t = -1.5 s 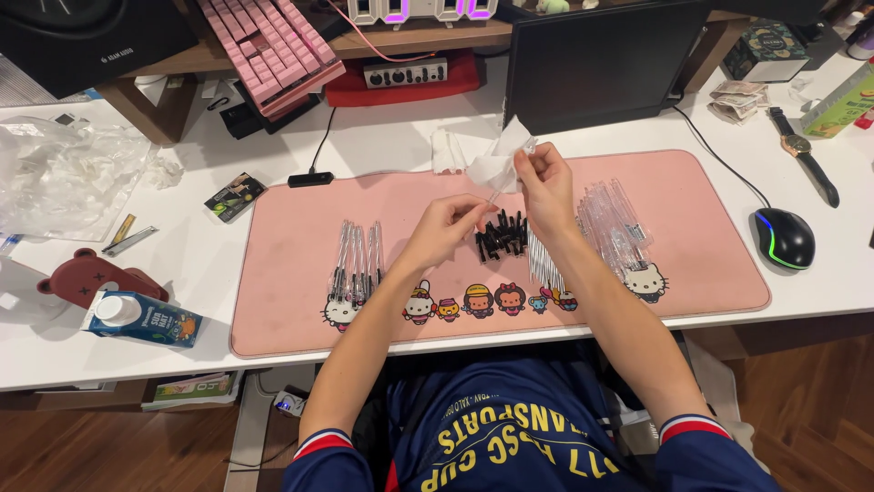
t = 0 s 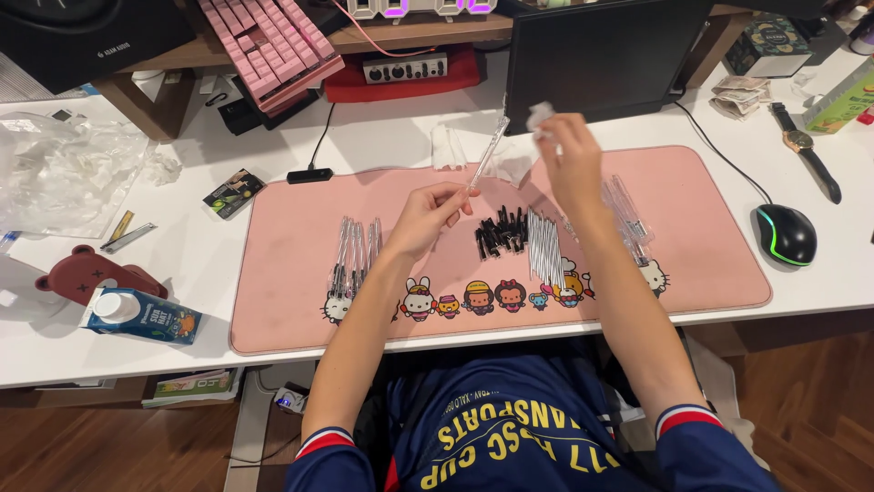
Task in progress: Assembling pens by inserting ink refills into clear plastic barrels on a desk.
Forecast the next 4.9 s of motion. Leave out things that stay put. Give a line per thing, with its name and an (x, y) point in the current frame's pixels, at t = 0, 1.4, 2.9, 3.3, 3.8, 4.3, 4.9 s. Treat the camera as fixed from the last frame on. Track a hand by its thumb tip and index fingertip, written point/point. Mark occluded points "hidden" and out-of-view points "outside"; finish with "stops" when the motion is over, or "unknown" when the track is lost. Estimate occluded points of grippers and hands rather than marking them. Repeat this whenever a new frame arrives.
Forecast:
white tissue: (526, 144) (507, 148) stops
clear plastic pen barrel: (488, 156) (466, 170) (462, 174) (470, 178) (481, 185) (489, 182) (485, 189)
small metal spring: hidden hidden (571, 188) (553, 144) (518, 143) (504, 152) hidden
left hand: (468, 192)/(477, 193) (463, 195)/(464, 195) (463, 190)/(466, 192) (473, 199)/(474, 201) (481, 209)/(482, 207) stops
right hand: (539, 135)/(538, 128) (577, 186)/(580, 183) (572, 182)/(571, 181) (557, 138)/(557, 133) (529, 132)/(531, 131) (515, 141)/(516, 140) (503, 149)/(506, 146)

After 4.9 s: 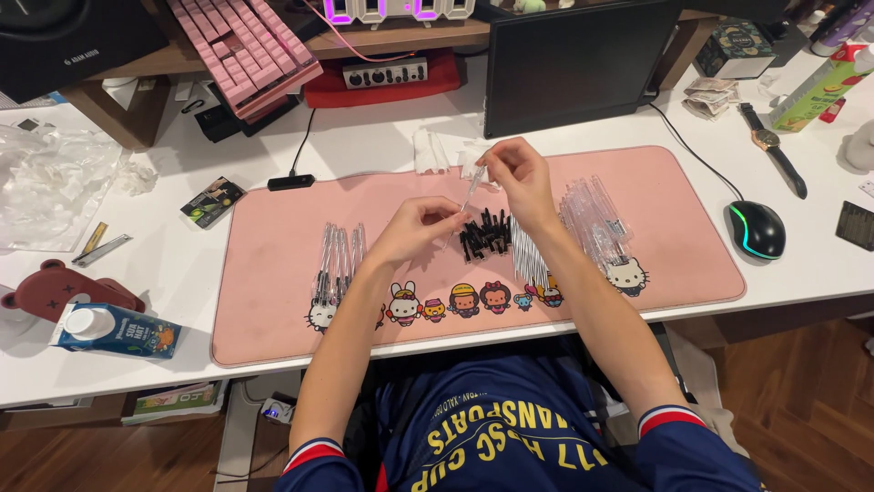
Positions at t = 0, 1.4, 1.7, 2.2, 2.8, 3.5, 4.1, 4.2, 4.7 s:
clear plastic pen barrel: (468, 195) (452, 216) (451, 218) (448, 216) (425, 237) (424, 238) (412, 241) (423, 258) (423, 258)
white ink refill: hidden hidden hidden hidden hidden hidden hidden (548, 231) (479, 169)
left hand: (469, 219)/(471, 215) (456, 205)/(459, 204) (459, 211)/(459, 207) (455, 211)/(450, 209) (431, 225)/(418, 231) (435, 216)/(415, 230) (436, 208)/(415, 225) (438, 202)/(419, 216) (470, 214)/(477, 216)
right hand: (486, 156)/(488, 153) (458, 180)/(461, 165) (455, 184)/(456, 169) (459, 184)/(458, 170) (547, 213)/(553, 221) (549, 249)/(560, 257) (553, 244)/(567, 248) (553, 234)/(564, 234) (473, 191)/(478, 192)

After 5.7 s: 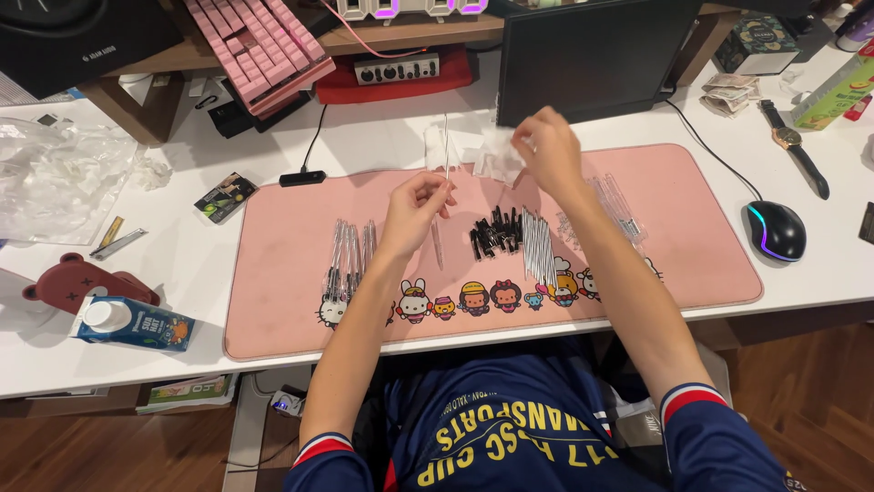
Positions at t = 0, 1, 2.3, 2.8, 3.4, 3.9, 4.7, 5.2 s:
white tissue: (503, 157) (465, 151) (537, 116) (470, 158) (462, 190) (462, 194) stops
white ink refill: (447, 157) (459, 192) (464, 182) (474, 150) (460, 164) (452, 166) (447, 167) (437, 164)
left hand: (450, 185)/(452, 184) (465, 194)/(469, 195) (460, 191)/(463, 187) (473, 199)/(476, 196) (454, 175)/(456, 174) (460, 192)/(458, 183) (459, 181)/(457, 182) (443, 172)/(440, 174)
right hand: (517, 142)/(519, 138) (467, 170)/(466, 172) (534, 125)/(529, 127) (473, 172)/(469, 167) (462, 197)/(462, 198) (461, 205)/(458, 206) stops

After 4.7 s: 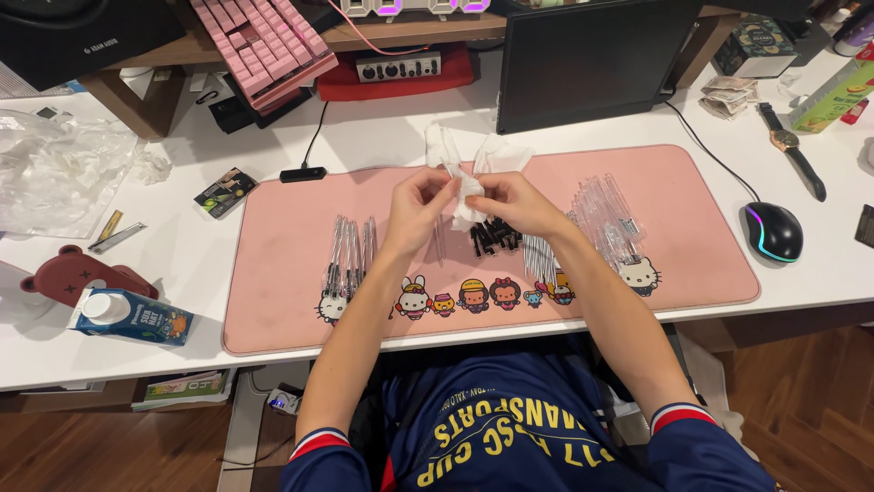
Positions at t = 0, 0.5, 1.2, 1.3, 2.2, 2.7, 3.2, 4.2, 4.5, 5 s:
white tissue: (467, 195) (467, 198) (488, 177) (498, 146) (498, 153) stops
clear plastic pen barrel: (437, 245) (437, 245) (437, 245) (437, 245) (437, 245) (437, 245) (437, 245) (446, 205) (464, 203) (488, 227)
white ink refill: (449, 167) (439, 163) (427, 167) (425, 168) (442, 182) (441, 173) (460, 164) (522, 163) (520, 168) (515, 170)
left hand: (461, 181)/(458, 182) (444, 171)/(442, 173) (413, 157)/(412, 163) (412, 157)/(411, 162) (432, 168)/(431, 171) (426, 165)/(425, 173) (443, 176)/(440, 174) (450, 203)/(444, 212) (459, 192)/(468, 207) (480, 224)/(484, 239)
right hand: (464, 201)/(462, 204) (468, 202)/(463, 203) (485, 176)/(481, 174) (505, 156)/(506, 152) (511, 159)/(503, 135) (470, 192)/(469, 174) (486, 167)/(484, 157) (540, 128)/(531, 119) (544, 127)/(542, 122) (551, 125)/(551, 120)

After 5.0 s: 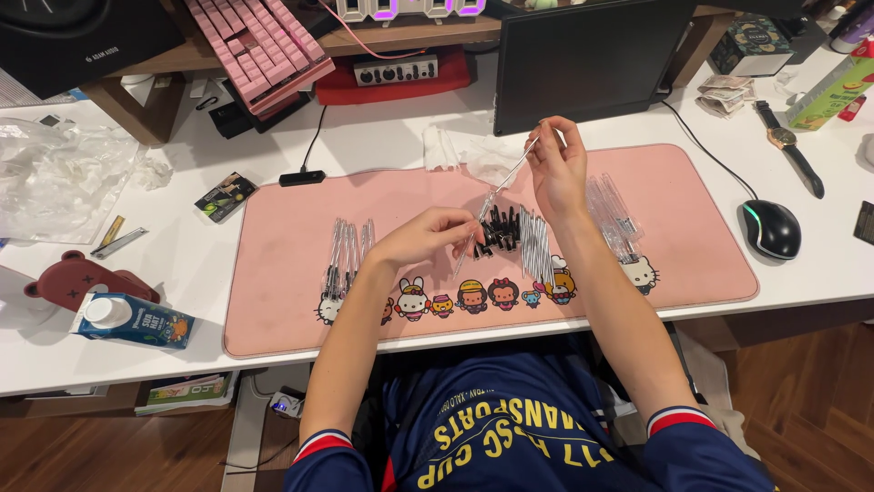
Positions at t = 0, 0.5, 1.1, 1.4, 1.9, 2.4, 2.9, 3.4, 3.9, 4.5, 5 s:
clear plastic pen barrel: (475, 225) (475, 228) (476, 229) (476, 226) (464, 209) (459, 214) (462, 219) (457, 216) (442, 222) (434, 236) (431, 251)
white ink refill: (512, 171) (512, 170) (510, 173) (500, 179) (463, 199) (454, 208) (454, 219) (454, 215) (444, 219) (434, 235) (431, 251)
left hand: (476, 225)/(482, 240) (477, 225)/(480, 240) (479, 229)/(481, 244) (476, 222)/(480, 238) (464, 204)/(474, 217) (466, 202)/(476, 214) (470, 204)/(478, 218) (465, 204)/(466, 202) (447, 214)/(433, 219) (438, 224)/(426, 231) (448, 211)/(427, 228)
right hand: (547, 126)/(547, 121) (548, 126)/(548, 121) (541, 129)/(542, 124) (524, 136)/(527, 131) (485, 164)/(483, 166) (480, 170)/(472, 164) (467, 180)/(465, 163) (461, 186)/(462, 165) (485, 188)/(496, 191) (489, 203)/(506, 207) (495, 201)/(508, 205)

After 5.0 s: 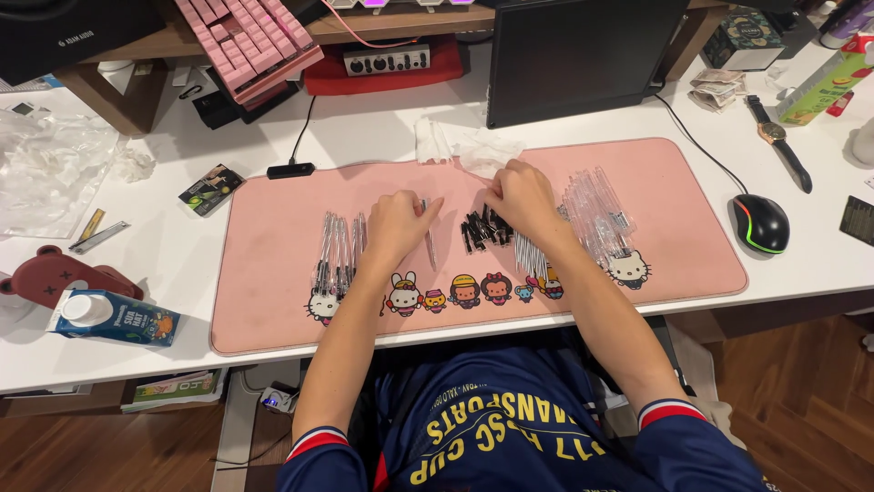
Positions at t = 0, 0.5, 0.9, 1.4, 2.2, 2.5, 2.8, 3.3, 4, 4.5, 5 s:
white tissue: (486, 154) (486, 154) (486, 154) (486, 154) (484, 170) (483, 146) (470, 147) (454, 156) (464, 167) (486, 151) (479, 154)
black pen clicker part: hidden (497, 196) (476, 186) (452, 171) (433, 159) (442, 157) (449, 158) (453, 166) (458, 177) (464, 168) (458, 162)
left hand: (442, 205)/(421, 222) (439, 194)/(418, 215) (464, 189)/(459, 195) (453, 187)/(458, 191) (427, 176)/(435, 165) (438, 175)/(444, 160) (448, 177)/(451, 169) (456, 184)/(461, 184) (458, 185)/(461, 179) (454, 181)/(451, 170) (443, 172)/(445, 174)
right hand: (490, 195)/(503, 199) (492, 179)/(500, 182) (480, 167)/(483, 174) (475, 158)/(479, 157) (500, 159)/(496, 154) (521, 133)/(517, 123) (483, 156)/(481, 144) (456, 171)/(459, 155) (469, 161)/(475, 176) (490, 146)/(487, 152) (485, 151)/(480, 148)

